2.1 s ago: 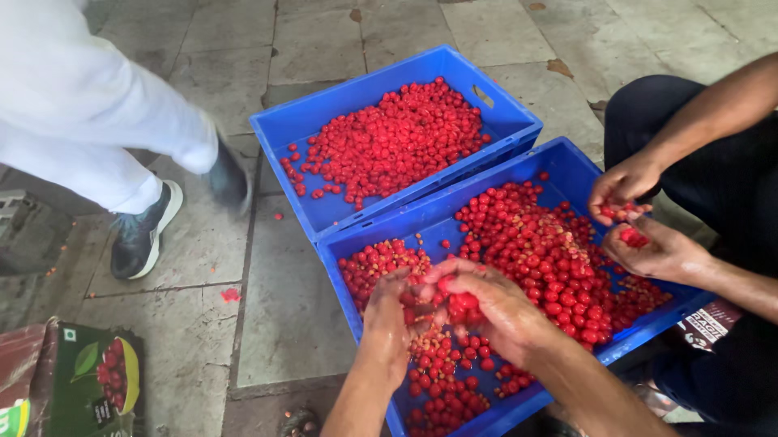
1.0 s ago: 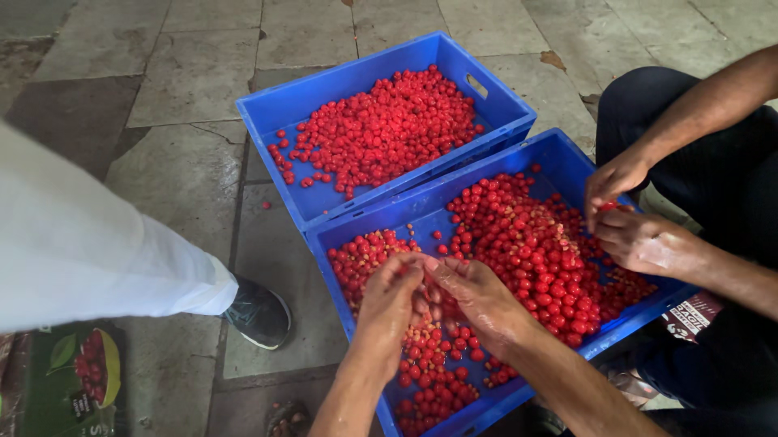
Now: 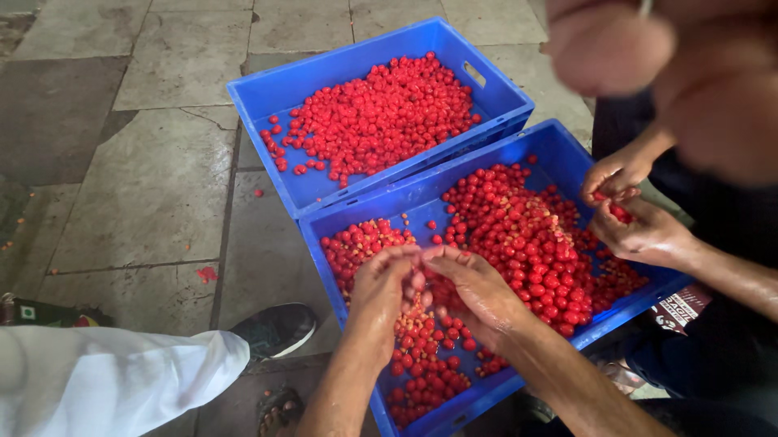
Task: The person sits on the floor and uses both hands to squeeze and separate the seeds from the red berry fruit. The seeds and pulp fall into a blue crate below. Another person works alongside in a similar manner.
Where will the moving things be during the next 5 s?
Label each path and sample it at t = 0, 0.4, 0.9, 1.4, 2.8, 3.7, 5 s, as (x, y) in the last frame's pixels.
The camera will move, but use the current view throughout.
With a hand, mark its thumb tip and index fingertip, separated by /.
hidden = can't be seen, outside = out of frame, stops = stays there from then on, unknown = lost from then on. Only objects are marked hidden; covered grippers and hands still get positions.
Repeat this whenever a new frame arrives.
left hand: (408, 258)/(419, 249) (406, 244)/(423, 237) (421, 250)/(431, 247) (424, 252)/(440, 251) (437, 261)/(446, 254) (420, 249)/(430, 254) (420, 248)/(428, 249)
right hand: (429, 256)/(420, 269) (415, 259)/(413, 274) (436, 245)/(436, 263) (441, 245)/(429, 265) (442, 242)/(437, 267) (443, 251)/(425, 261) (436, 247)/(423, 256)

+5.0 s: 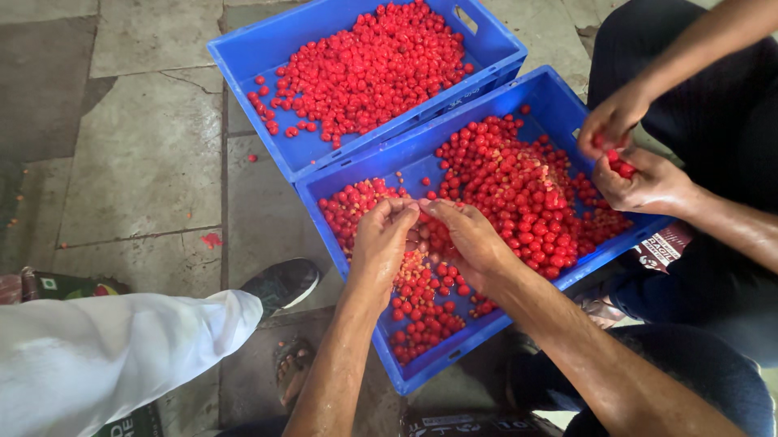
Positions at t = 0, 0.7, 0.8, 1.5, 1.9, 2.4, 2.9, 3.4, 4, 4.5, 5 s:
handful of red berries: (433, 235) (506, 107) (448, 0) hidden hidden hidden hidden hidden hidden hidden hidden
handful of red berries: hidden hidden hidden hidden hidden (436, 228) (430, 234) (395, 256) (396, 251) (397, 249) (393, 244)
left hand: (414, 205)/(421, 206) (414, 218)/(413, 209) (417, 219)/(415, 210) (416, 219)/(414, 213) (404, 214)/(406, 208) (411, 209)/(433, 204) (414, 199)/(437, 197) (402, 228)/(410, 223) (394, 218)/(403, 211) (409, 224)/(413, 221) (388, 214)/(394, 211)
right hand: (429, 204)/(417, 213) (465, 87)/(462, 122) outside (456, 293)/(450, 278) (455, 316)/(450, 304) (443, 192)/(437, 203) (463, 183)/(459, 190) (419, 219)/(414, 242) (418, 209)/(415, 230) (422, 213)/(423, 244) (422, 208)/(422, 229)

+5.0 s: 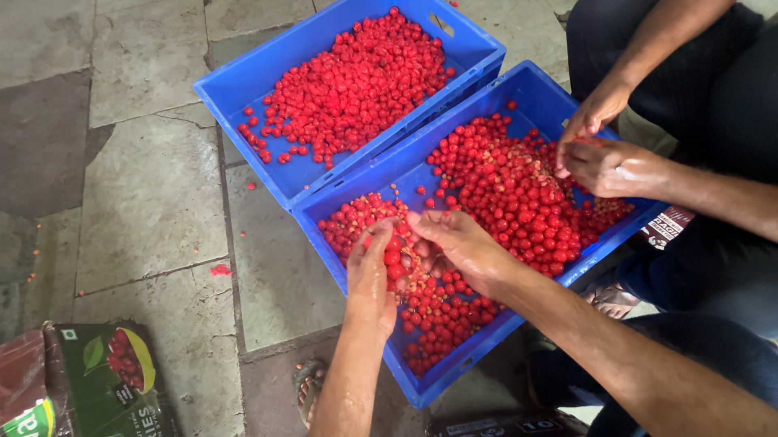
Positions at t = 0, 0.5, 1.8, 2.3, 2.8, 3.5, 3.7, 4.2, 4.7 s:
handful of red berries: (393, 257) (379, 251) (392, 265) (392, 263) (388, 263) (382, 274) (375, 271) (351, 276) (356, 279)
handful of pitted red berries: hidden hidden hidden hidden (425, 248) (413, 251) (409, 252) hidden hidden
left hand: (384, 228)/(391, 224) (362, 224)/(371, 211) (381, 223)/(399, 221) (395, 230)/(399, 224) (381, 225)/(389, 219) (382, 234)/(389, 232) (378, 239)/(383, 231) (347, 237)/(363, 226) (356, 244)/(369, 237)
right hand: (417, 219)/(419, 239) (407, 241)/(400, 259) (398, 236)/(395, 239) (407, 221)/(411, 244) (409, 223)/(405, 237) (391, 226)/(391, 249) (404, 221)/(392, 244) (375, 232)/(376, 242) (376, 230)/(374, 247)

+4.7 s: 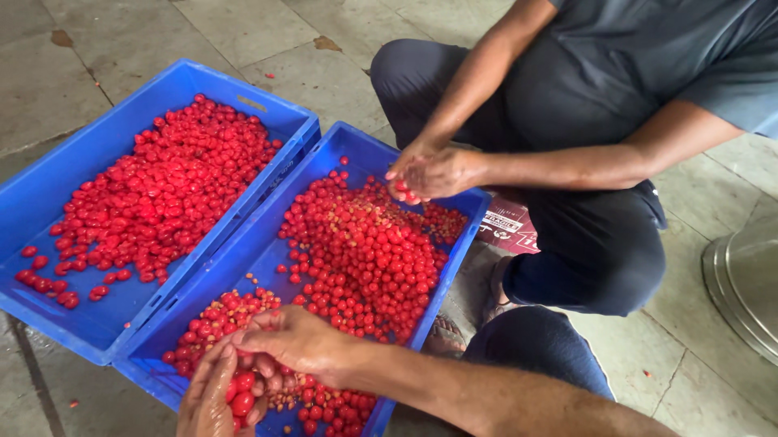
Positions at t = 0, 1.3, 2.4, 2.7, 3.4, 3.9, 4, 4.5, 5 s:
handful of red berries: (241, 395) (273, 363) (287, 364) (286, 337) (291, 313) (293, 317) (301, 313) stops
left hand: (227, 355)/(243, 338) (253, 331)/(271, 327) (260, 311)/(293, 283) (270, 303)/(273, 292) (299, 288)/(299, 281) (265, 301)/(277, 291) (278, 294)/(285, 286) (279, 292)/(280, 290) (296, 285)/(302, 281)
right hand: (234, 338)/(239, 357) (264, 312)/(281, 340) (291, 320)/(293, 329) (295, 289)/(299, 301) (315, 259)/(319, 279) (310, 260)/(305, 264) (305, 269)/(300, 270) (306, 276)/(304, 277) (314, 259)/(314, 274)

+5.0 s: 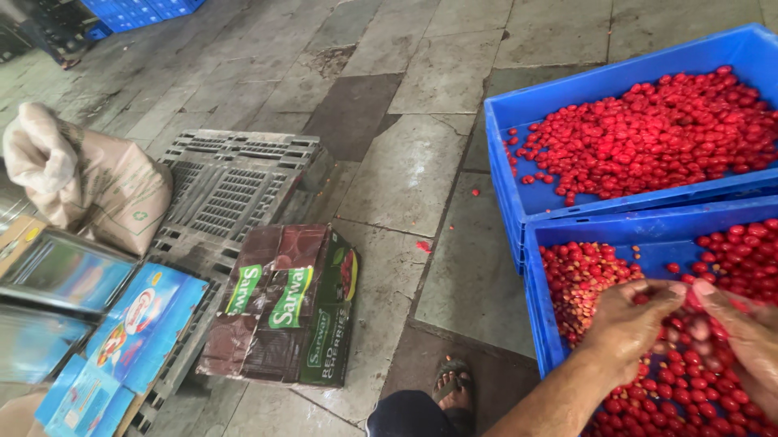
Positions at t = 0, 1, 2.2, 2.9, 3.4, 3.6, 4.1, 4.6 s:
handful of red berries: (656, 318) (669, 324) (614, 321) (618, 320) (626, 322) (626, 317) (610, 309) (628, 320)
handful of pitted red berries: hidden hidden (726, 336) (679, 340) (674, 330) (678, 333) stops
left hand: (681, 293)/(685, 296) (679, 297)/(690, 268) (617, 275)/(641, 280) (630, 282)/(639, 278) (649, 296)/(664, 298) (652, 300)/(668, 297) (615, 276)/(636, 263) (644, 293)/(656, 293)
right hand: (701, 289)/(680, 300) (669, 278)/(651, 285) (717, 266)/(695, 300) (655, 289)/(653, 312) (670, 286)/(654, 318) (667, 293)/(656, 316) (657, 297)/(645, 306) (667, 295)/(653, 317)

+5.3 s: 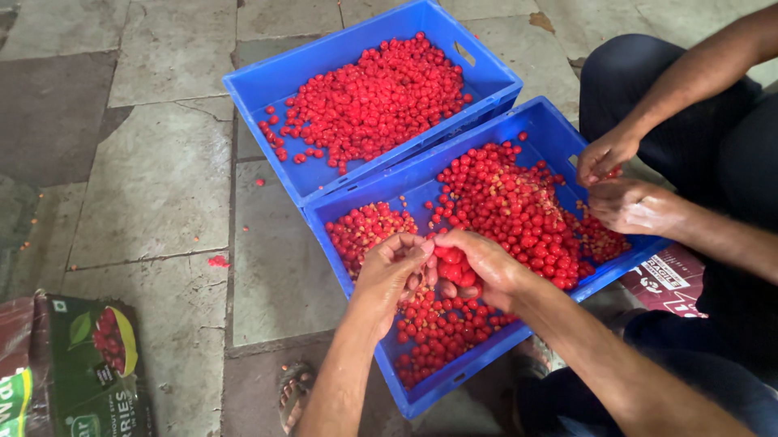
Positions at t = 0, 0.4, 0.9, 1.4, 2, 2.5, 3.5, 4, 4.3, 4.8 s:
handful of red berries: (413, 274) (407, 282) (399, 254) (388, 262) (402, 262) (401, 260) (393, 251) (400, 259) stops
handful of pitted red berries: (453, 266) (465, 218) hidden hidden hidden hidden hidden hidden hidden hidden
left hand: (428, 245)/(429, 251) (406, 258)/(411, 245) (400, 244)/(396, 222) (387, 230)/(395, 225) (403, 237)/(410, 230) (401, 227)/(409, 230) (397, 223)/(404, 213) (398, 229)/(409, 226) (404, 234)/(418, 234) (411, 248)/(424, 210)
right hand: (441, 234)/(435, 262) (466, 178)/(457, 194) (427, 149)/(432, 163) (424, 232)/(428, 252) (417, 225)/(417, 248) (419, 225)/(416, 246) (412, 221)/(413, 239) (414, 226)/(415, 249) (426, 218)/(417, 235) (411, 233)/(406, 247)

